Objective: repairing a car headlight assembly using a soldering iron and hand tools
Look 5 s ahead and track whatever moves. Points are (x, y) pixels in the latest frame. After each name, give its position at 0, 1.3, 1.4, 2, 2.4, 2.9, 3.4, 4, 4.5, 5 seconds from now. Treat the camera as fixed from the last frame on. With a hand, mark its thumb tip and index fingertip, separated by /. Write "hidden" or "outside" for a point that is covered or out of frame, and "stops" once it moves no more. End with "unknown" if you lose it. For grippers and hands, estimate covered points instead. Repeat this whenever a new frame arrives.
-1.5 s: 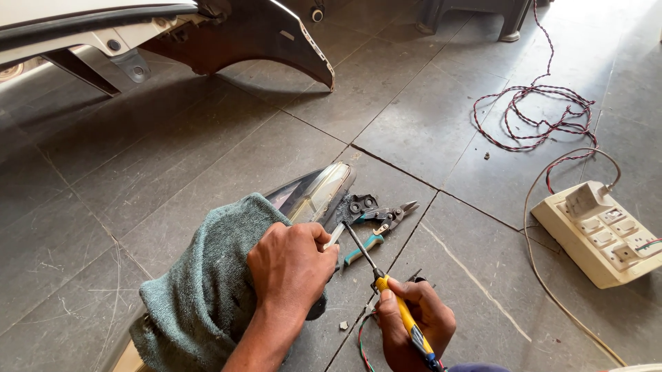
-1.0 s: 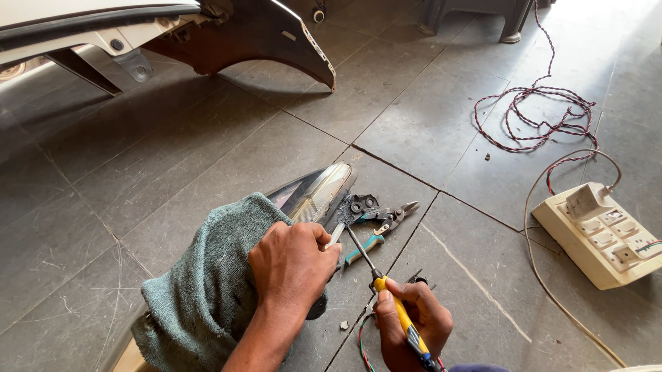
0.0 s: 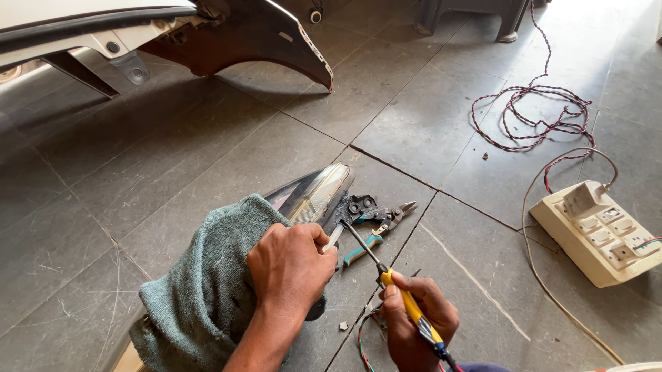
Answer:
yellow-handled soldering iron: (402, 296) (411, 294) (407, 298) (387, 303) (404, 281) (412, 256) (413, 250) (399, 247) (403, 254) (404, 277)
translucent white glue stick: (333, 238) (331, 237) (331, 237) (332, 237) (315, 221) stops
left hand: (329, 250)/(323, 248) (330, 248)/(323, 243) (330, 248)/(323, 245) (329, 251)/(321, 250) (313, 231)/(309, 245) (309, 230)/(306, 241) stops
right hand: (394, 286)/(395, 279) (410, 282)/(408, 280) (404, 284)/(402, 284) (380, 290)/(385, 291) (390, 266)/(392, 267) (394, 241)/(396, 251) (400, 232)/(401, 249) (391, 224)/(392, 252) (396, 231)/(399, 254) (397, 258)/(403, 269)

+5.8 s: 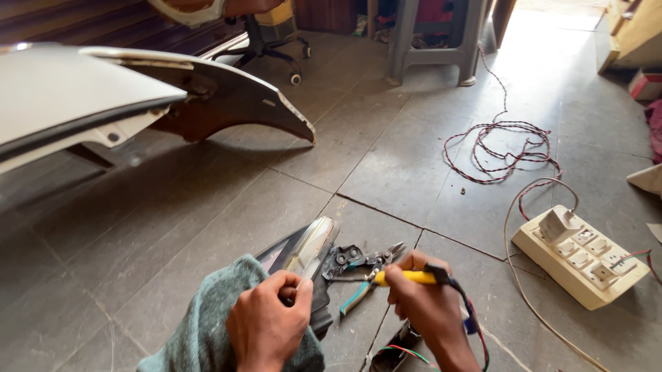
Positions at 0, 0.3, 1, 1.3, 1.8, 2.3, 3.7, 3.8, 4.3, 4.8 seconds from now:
yellow-handled soldering iron: (401, 277) (398, 293) (396, 301) (396, 304) (397, 306) stops
translucent white glue stick: (309, 270) (318, 270) (323, 273) (323, 274) (323, 275) stops
left hand: (307, 284)/(302, 286) (315, 277)/(310, 265) (321, 281)/(317, 274) (323, 283)/(317, 275) (324, 285)/(318, 277) (323, 285)/(318, 278) (325, 287)/(316, 285) stops
right hand: (388, 266)/(390, 281) (378, 281)/(383, 279) (383, 285)/(388, 291) (383, 287)/(388, 291) (384, 288)/(388, 295) (382, 292)/(387, 300) (377, 301)/(383, 310) stops

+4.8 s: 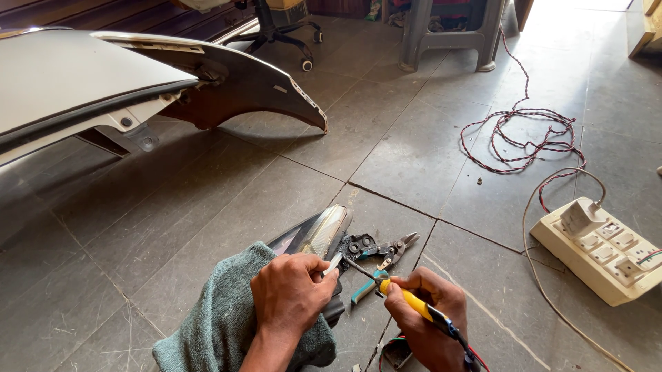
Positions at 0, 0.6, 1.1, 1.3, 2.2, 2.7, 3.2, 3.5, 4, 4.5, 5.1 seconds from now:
yellow-handled soldering iron: (405, 297) (407, 295) (410, 292) (409, 290) (413, 284) (413, 284) (414, 282) (415, 280) (408, 275) (421, 279) (417, 269)
left hand: (335, 273)/(327, 268) (333, 274)/(326, 269) (332, 275)/(326, 269) (331, 275)/(326, 270) (329, 276)/(326, 272) (326, 277)/(323, 272) (326, 268)/(320, 264) (325, 265)/(320, 263) stops
right hand: (389, 285)/(396, 294) (390, 283)/(396, 293) (393, 282)/(398, 290) (393, 280)/(398, 288) (397, 274)/(399, 280) (396, 277)/(397, 280) (396, 275)/(399, 276) (399, 271)/(402, 275) (393, 262)/(395, 272) (406, 274)/(402, 271) (398, 263)/(397, 261)

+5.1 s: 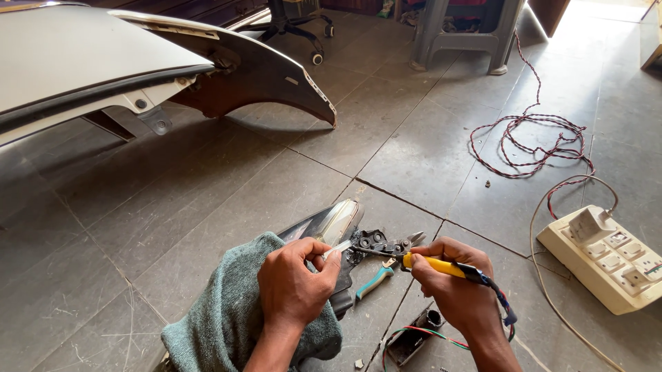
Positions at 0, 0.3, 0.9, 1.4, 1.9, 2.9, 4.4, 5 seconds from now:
yellow-handled soldering iron: (429, 265) (423, 261) (405, 281) (423, 288) (416, 289) (407, 273) (414, 273) (411, 279)
translucent white glue stick: (337, 249) (338, 249) (335, 248) (336, 248) (335, 248) (333, 240) (364, 222) (362, 225)
car headlight assembly: (319, 234) (318, 234) (315, 233) (319, 233) (318, 231) (320, 226) (353, 265) (350, 267)
left hand: (336, 252)/(329, 258) (336, 252)/(329, 258) (333, 252)/(327, 257) (334, 250)/(327, 254) (334, 251)/(328, 253) (331, 243)/(326, 241) (364, 225)/(365, 216) (362, 226)/(362, 220)
right hand: (411, 258)/(410, 256) (403, 251)/(405, 252) (394, 259)/(404, 283) (410, 274)/(410, 284) (404, 273)/(410, 278) (393, 252)/(399, 272) (407, 255)/(412, 267) (403, 259)/(406, 270)

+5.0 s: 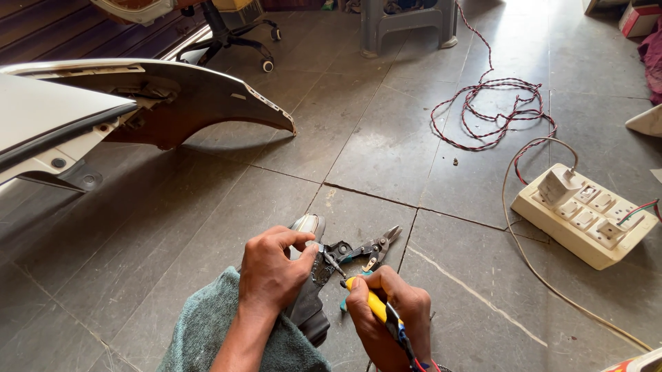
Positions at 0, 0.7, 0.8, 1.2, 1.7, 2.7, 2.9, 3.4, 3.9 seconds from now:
yellow-handled soldering iron: (367, 297) (366, 298) (366, 297) (366, 297) (365, 297) (367, 293) (367, 292) (370, 289) (376, 283)
right hand: (355, 277)/(362, 287) (351, 280)/(359, 289) (352, 278)/(359, 288) (351, 278)/(358, 289) (350, 278)/(358, 289) (351, 274)/(356, 288) (351, 274)/(355, 285) (354, 270)/(360, 286) (360, 264)/(363, 279)

